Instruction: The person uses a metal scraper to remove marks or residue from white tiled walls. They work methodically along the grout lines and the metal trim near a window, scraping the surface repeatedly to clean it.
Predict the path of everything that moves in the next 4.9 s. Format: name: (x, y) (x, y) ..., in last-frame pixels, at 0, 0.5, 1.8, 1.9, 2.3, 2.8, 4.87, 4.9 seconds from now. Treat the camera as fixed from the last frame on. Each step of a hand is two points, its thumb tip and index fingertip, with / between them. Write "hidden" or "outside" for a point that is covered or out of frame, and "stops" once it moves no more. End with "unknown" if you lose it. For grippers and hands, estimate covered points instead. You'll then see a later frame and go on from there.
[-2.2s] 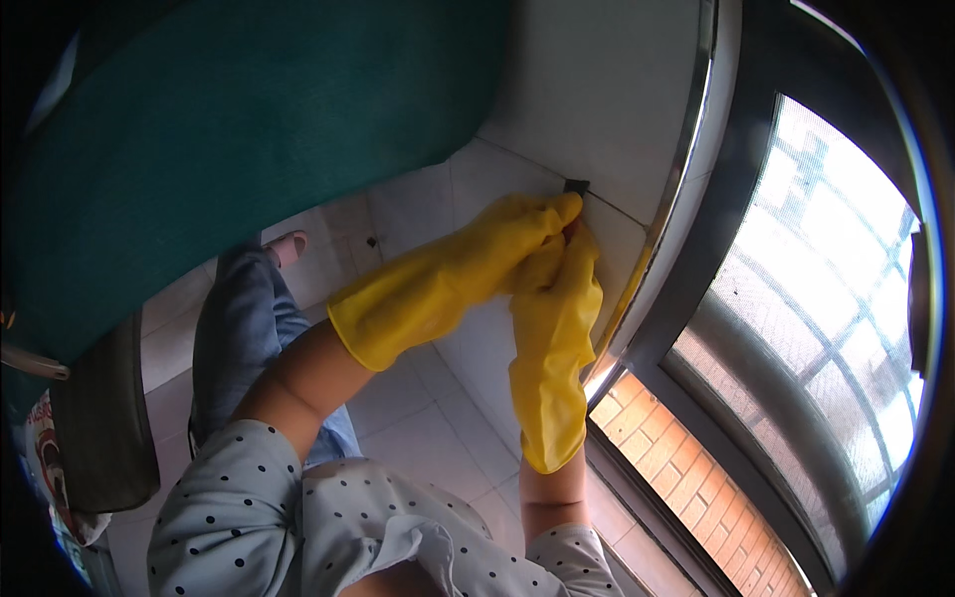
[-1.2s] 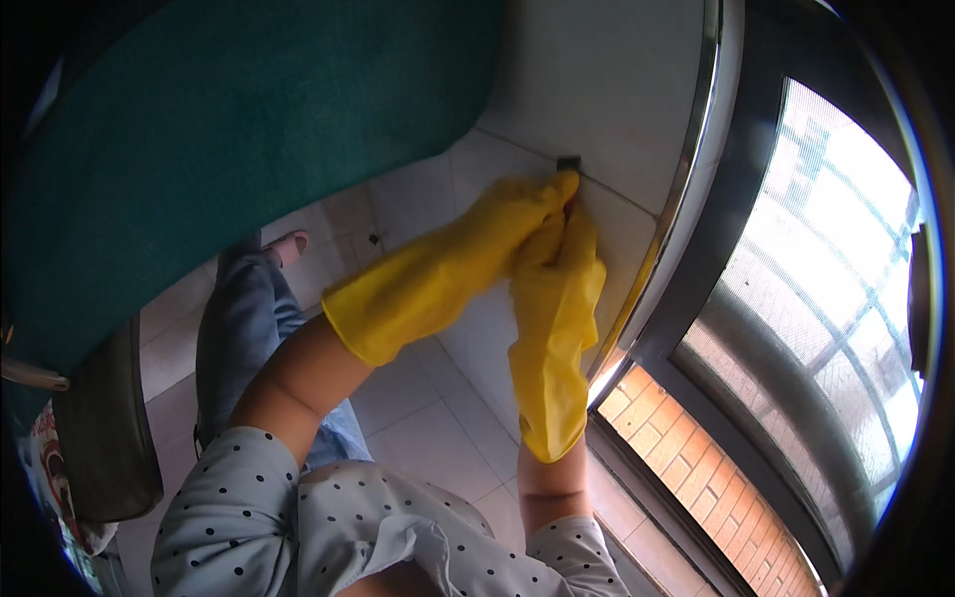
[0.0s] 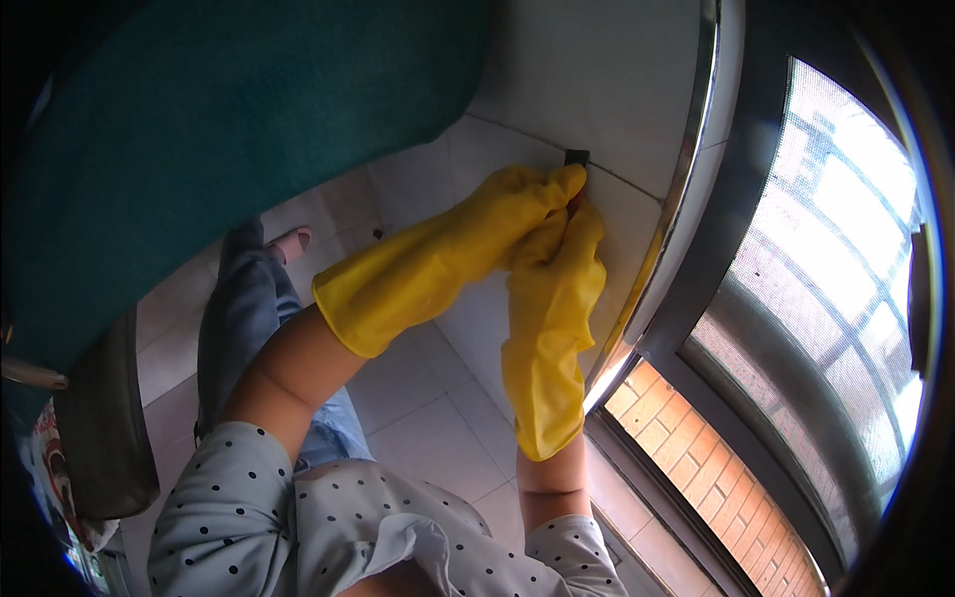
metal scraper with red handle: (576, 175) (584, 188) (551, 159) (505, 147) (621, 145) (624, 139) (510, 543) (507, 547)
left hand: (570, 173)/(570, 215) (578, 180)/(586, 210) (366, 243)/(374, 218) (338, 252)/(349, 238) (332, 264)/(342, 256) (326, 282)/(327, 256) (518, 422)/(505, 410) (523, 430)/(510, 419)
right hand: (551, 202)/(566, 190) (564, 208)/(574, 198) (525, 186)/(526, 167) (505, 175)/(507, 154) (626, 156)/(622, 121) (636, 134)/(629, 121) (511, 556)/(505, 528) (507, 559)/(503, 533)

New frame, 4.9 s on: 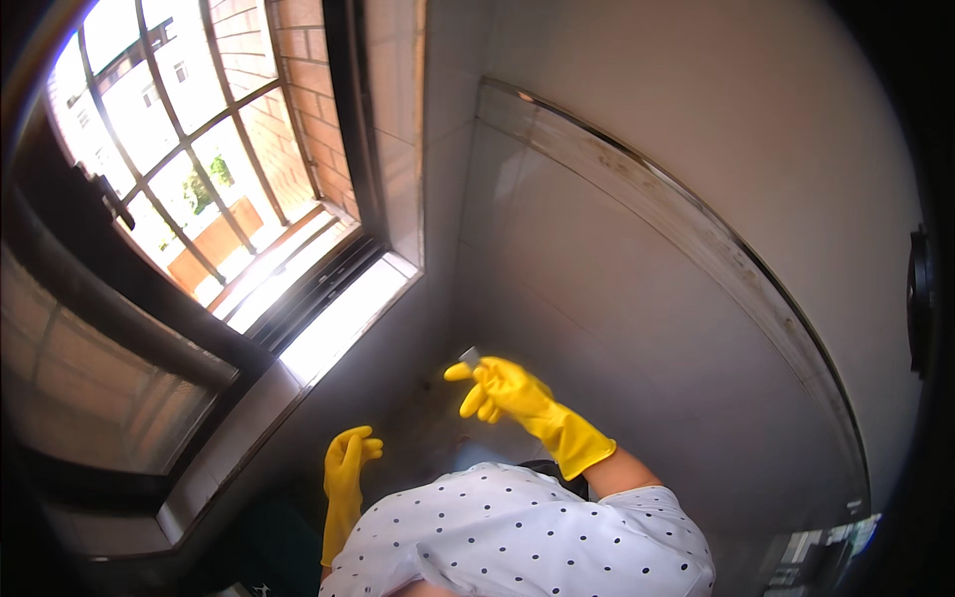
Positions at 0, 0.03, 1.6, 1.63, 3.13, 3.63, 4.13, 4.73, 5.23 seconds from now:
metal scraper with red handle: (476, 363) (487, 357) (556, 122) (555, 122) (528, 149) (549, 139) (553, 133) (562, 130) (558, 123)
left hand: (355, 440)/(364, 432) (357, 436)/(367, 427) (389, 324)/(380, 331) stops
right hand: (482, 366)/(460, 374) (494, 360)/(470, 369) (557, 125)/(553, 160) (556, 125)/(553, 160) (529, 147)/(506, 165) (542, 139)/(516, 144) (543, 137)/(517, 139) (549, 136)/(540, 153) (556, 131)/(551, 151)

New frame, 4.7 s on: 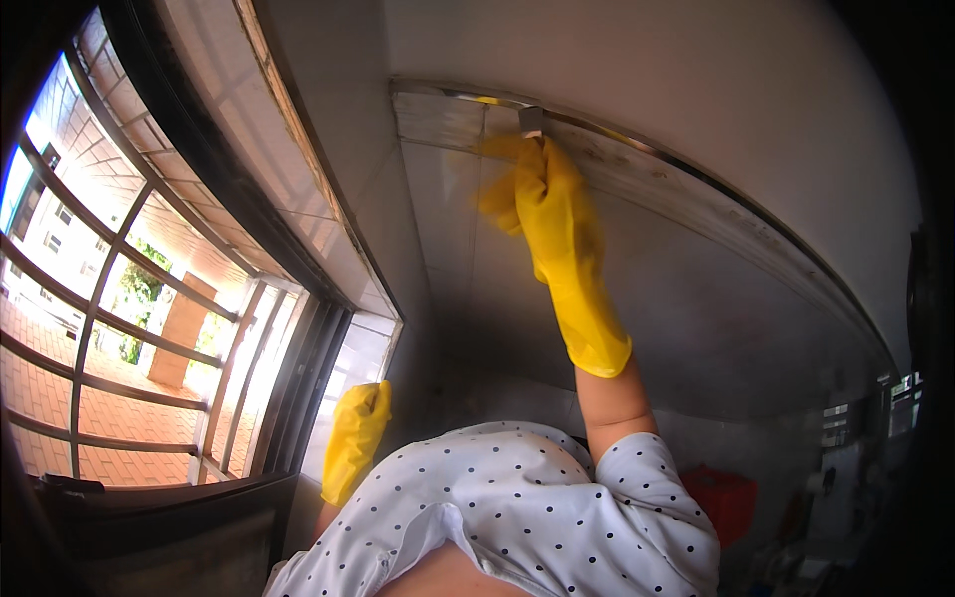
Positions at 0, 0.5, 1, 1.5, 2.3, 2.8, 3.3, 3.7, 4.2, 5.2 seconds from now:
metal scraper with red handle: (533, 127) (525, 119) (534, 121) (513, 121) (529, 137) (591, 188) (535, 138) (482, 222) (540, 360) (657, 238)
right hand: (521, 143)/(508, 164) (530, 134)/(523, 156) (532, 139)/(519, 157) (513, 146)/(507, 159) (523, 148)/(482, 154) (597, 196)/(557, 196) (528, 149)/(490, 160) (489, 229)/(457, 241) (542, 361)/(523, 367) (655, 242)/(618, 246)

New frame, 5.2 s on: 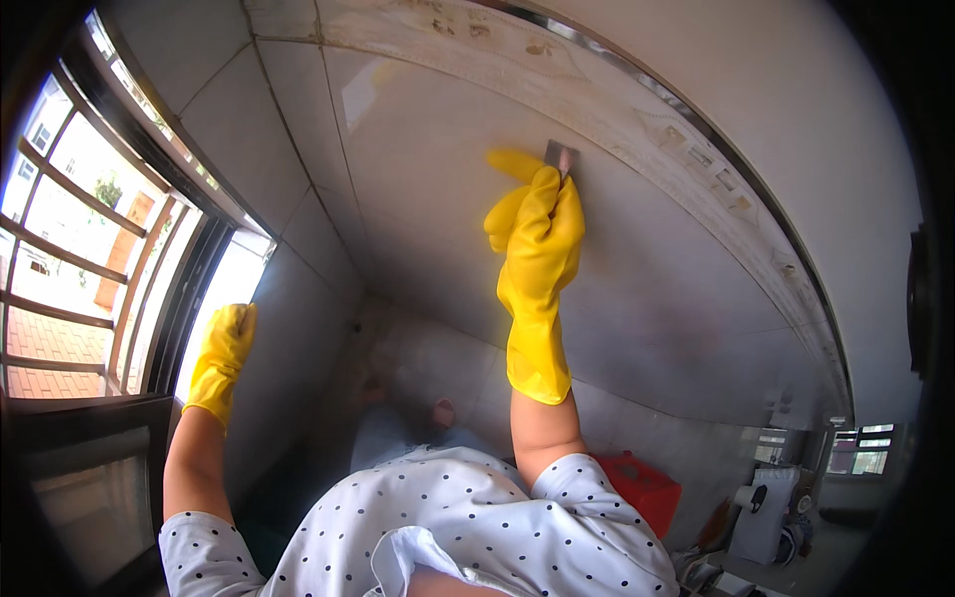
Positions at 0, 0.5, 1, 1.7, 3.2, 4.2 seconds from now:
metal scraper with red handle: (558, 164) (556, 163) (571, 163) (534, 156) (540, 149) (550, 149)
right hand: (553, 168)/(501, 169) (555, 169)/(502, 174) (561, 167)/(515, 164) (524, 161)/(483, 161) (541, 148)/(498, 145) (546, 147)/(504, 146)

